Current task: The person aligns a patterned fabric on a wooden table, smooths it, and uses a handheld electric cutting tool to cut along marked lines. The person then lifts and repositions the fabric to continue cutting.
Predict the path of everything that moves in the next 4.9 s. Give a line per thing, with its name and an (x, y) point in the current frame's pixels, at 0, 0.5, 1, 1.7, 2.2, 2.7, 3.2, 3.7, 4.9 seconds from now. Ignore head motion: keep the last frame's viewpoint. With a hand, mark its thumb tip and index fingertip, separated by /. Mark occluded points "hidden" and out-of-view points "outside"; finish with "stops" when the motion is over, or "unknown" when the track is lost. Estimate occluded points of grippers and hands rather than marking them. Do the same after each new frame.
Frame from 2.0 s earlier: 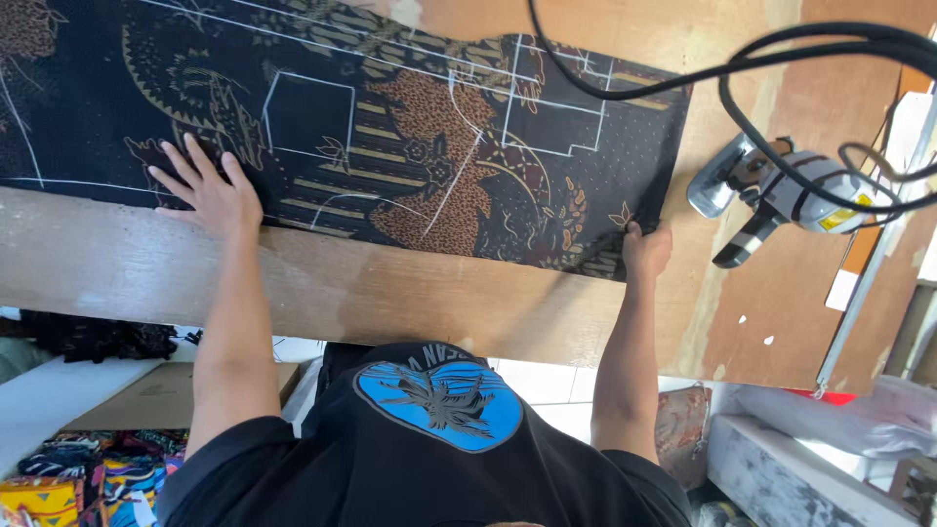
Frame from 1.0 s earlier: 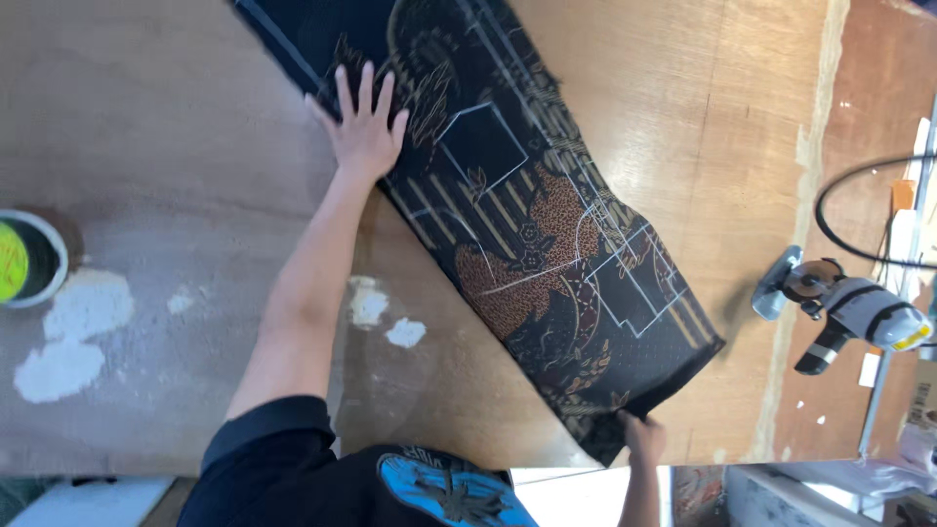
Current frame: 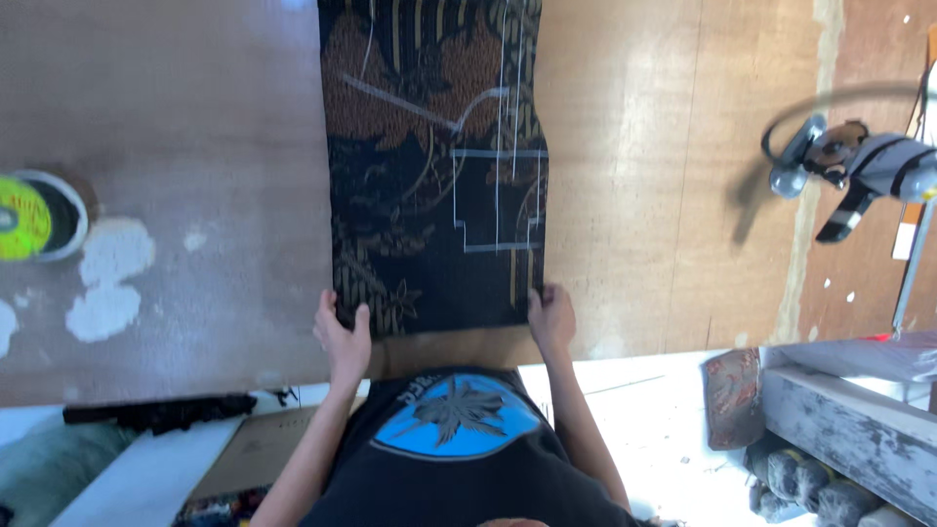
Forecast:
black batik fabric with chalk lines: (433, 154) (408, 170) (412, 161) (411, 182) (411, 182) (411, 182) (411, 182) (411, 182) (429, 244)
left hand: (364, 297)/(321, 276) (335, 319)/(315, 316) (427, 101)/(400, 45) unknown
right hand: (529, 286)/(543, 285) (514, 315)/(518, 314) (564, 219)/(600, 197) (564, 220)/(597, 200) (565, 221)/(601, 200) (563, 226)/(602, 201) (511, 416)/(507, 407) (562, 463)/(539, 450) (501, 395)/(504, 397)

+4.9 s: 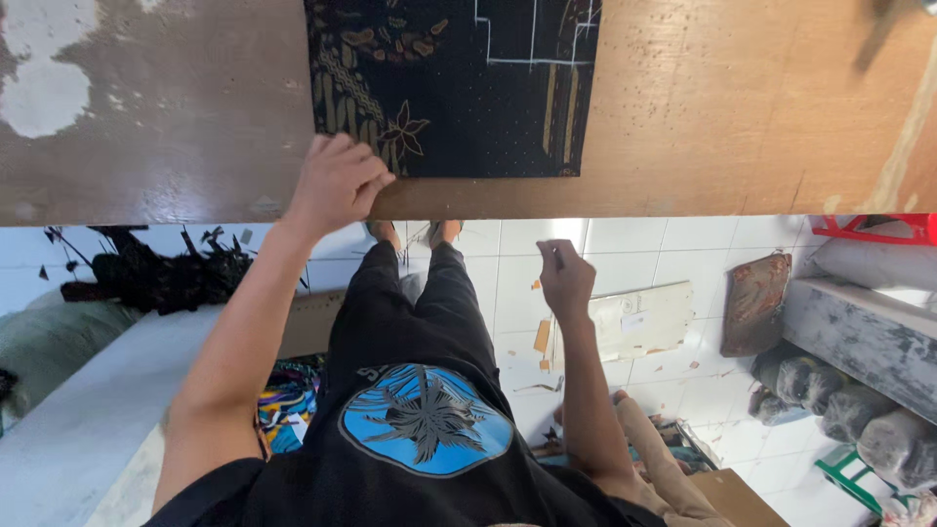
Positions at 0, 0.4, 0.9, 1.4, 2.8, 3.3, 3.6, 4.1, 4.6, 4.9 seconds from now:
black batik fabric with chalk lines: (451, 85) (442, 150) (441, 167) (441, 167) (445, 160) (437, 160) (438, 150) (438, 160) stops
left hand: (395, 177)/(380, 177) (385, 177)/(376, 160) (368, 175)/(373, 167) (363, 172)/(376, 172) (377, 180)/(363, 175) (373, 171)/(372, 166) (372, 170)/(377, 166) (371, 164)/(358, 164) (367, 175)/(366, 164) (369, 171)/(356, 171)
right hand: (542, 242)/(545, 244) (545, 189)/(546, 165) (557, 172)/(548, 166) (562, 183)/(550, 176) (563, 177)/(554, 171) (571, 173)/(565, 170) (571, 178)/(560, 170) (550, 180)/(560, 171) (570, 178)/(559, 170) (556, 177)/(558, 168)

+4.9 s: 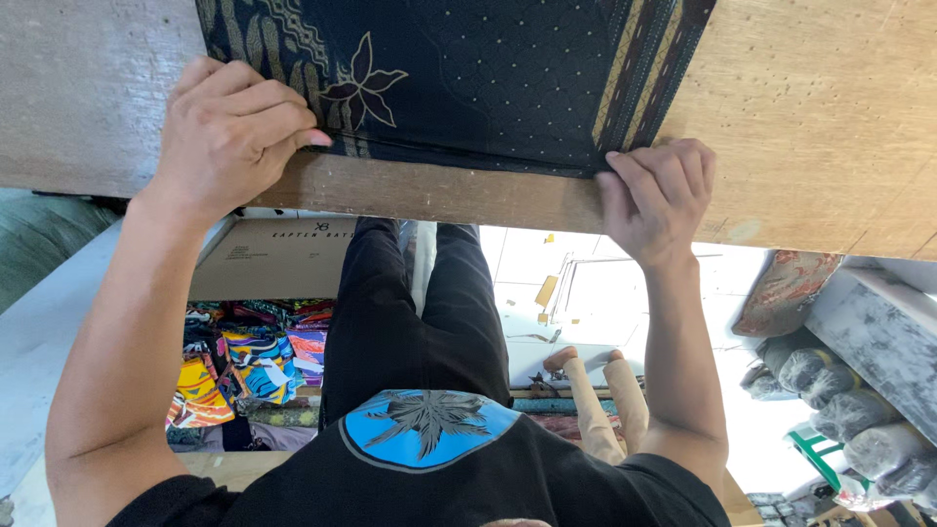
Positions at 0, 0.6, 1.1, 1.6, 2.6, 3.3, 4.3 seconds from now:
left hand: (316, 130)/(294, 131) (300, 139)/(306, 128) (310, 120)/(289, 123) (311, 132)/(313, 123) (312, 134)/(304, 124) (309, 132)/(295, 128) (304, 137)/(299, 130)
right hand: (603, 169)/(611, 159) (622, 174)/(611, 161) (575, 182)/(606, 161) (625, 156)/(621, 158) (611, 155)/(618, 153) (613, 169)/(607, 165) (623, 164)/(614, 160)

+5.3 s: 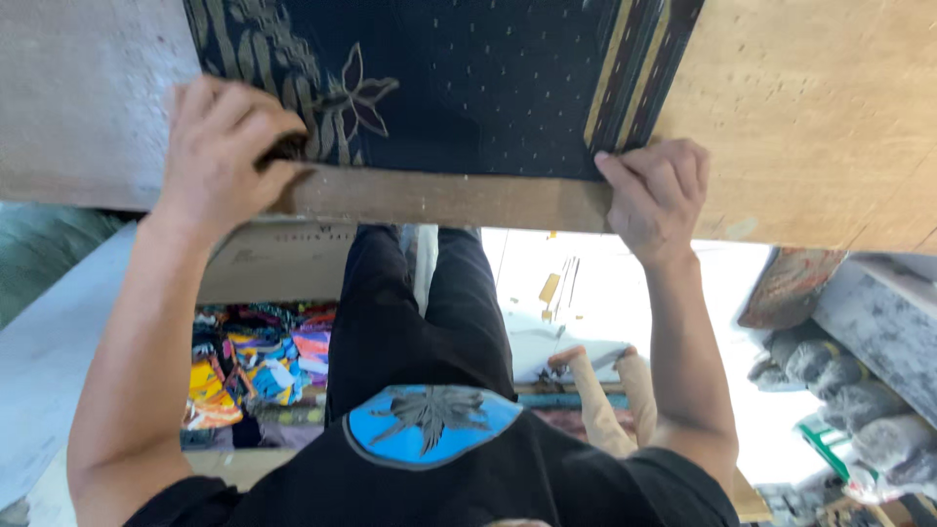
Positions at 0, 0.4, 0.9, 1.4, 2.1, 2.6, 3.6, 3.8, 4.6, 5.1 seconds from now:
black batik fabric with chalk lines: (445, 83) (443, 83) (443, 81) (441, 82) (427, 81) (427, 87) (426, 67) (438, 56) stops
left hand: (290, 155)/(295, 140) (302, 132)/(280, 131) (281, 132)/(281, 130) (273, 142)/(289, 139) (243, 144)/(266, 125) (230, 131)/(249, 129) (233, 144)/(255, 128) (252, 141)/(273, 122) stops
right hand: (611, 172)/(603, 162) (575, 181)/(602, 166) (619, 150)/(614, 149) (617, 165)/(605, 161) (603, 160)/(595, 151) (628, 152)/(618, 149) (629, 153)/(618, 147) (620, 147)/(601, 139) (620, 160)/(597, 150) (618, 163)/(601, 147)

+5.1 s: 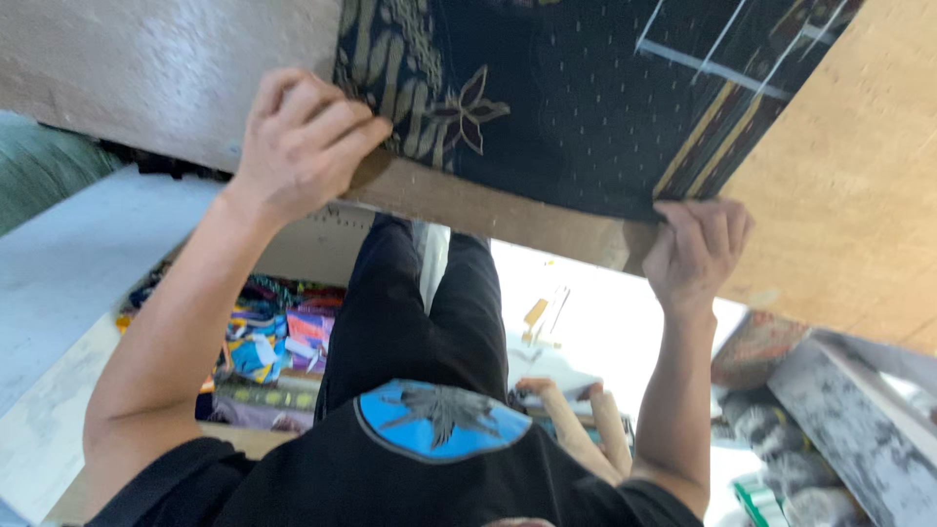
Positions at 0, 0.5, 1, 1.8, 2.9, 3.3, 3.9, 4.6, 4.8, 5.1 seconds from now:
black batik fabric with chalk lines: (564, 95) (561, 107) (553, 133) (545, 129) (574, 53) (574, 53) (574, 53) (554, 117) (554, 126) (547, 132)
left hand: (356, 128)/(378, 121) (357, 124)/(373, 123) (360, 136)/(381, 136) (358, 129)/(355, 122) (538, 361)/(589, 274) (540, 351)/(587, 275) (568, 340)/(611, 250) (435, 197)/(421, 167) (428, 164)/(442, 146) (426, 153)/(429, 153)
right hand: (671, 219)/(663, 203) (662, 214)/(660, 209) (657, 220)/(648, 221) (652, 219)/(651, 217) (486, 405)/(544, 319) (538, 345)/(586, 286) (514, 368)/(560, 304) (629, 243)/(655, 249) (614, 228)/(634, 210) (626, 213)/(634, 215)

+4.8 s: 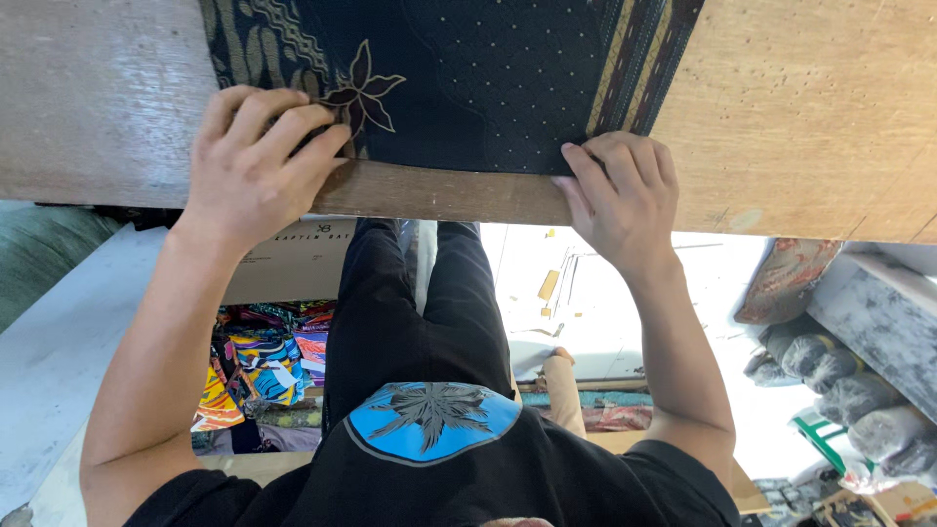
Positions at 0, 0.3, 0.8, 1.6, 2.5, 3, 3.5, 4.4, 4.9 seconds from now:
black batik fabric with chalk lines: (451, 82) (448, 91) (462, 78) (463, 64) (463, 67) (456, 71) (459, 65) (440, 89) (439, 90)
left hand: (336, 152)/(341, 131) (332, 142)/(333, 141) (315, 132)/(314, 127) (298, 118)/(279, 115) (299, 113)/(276, 106) (250, 121)/(254, 114) (249, 129)/(272, 115) (255, 141)/(263, 123) (255, 142)/(270, 131)
right hand: (557, 178)/(568, 154) (567, 160)/(573, 160) (563, 146)/(573, 142) (565, 159)/(581, 145) (567, 134)/(587, 137) (652, 147)/(626, 137) (633, 142)/(613, 137) (611, 152)/(599, 149) (618, 153)/(604, 152)

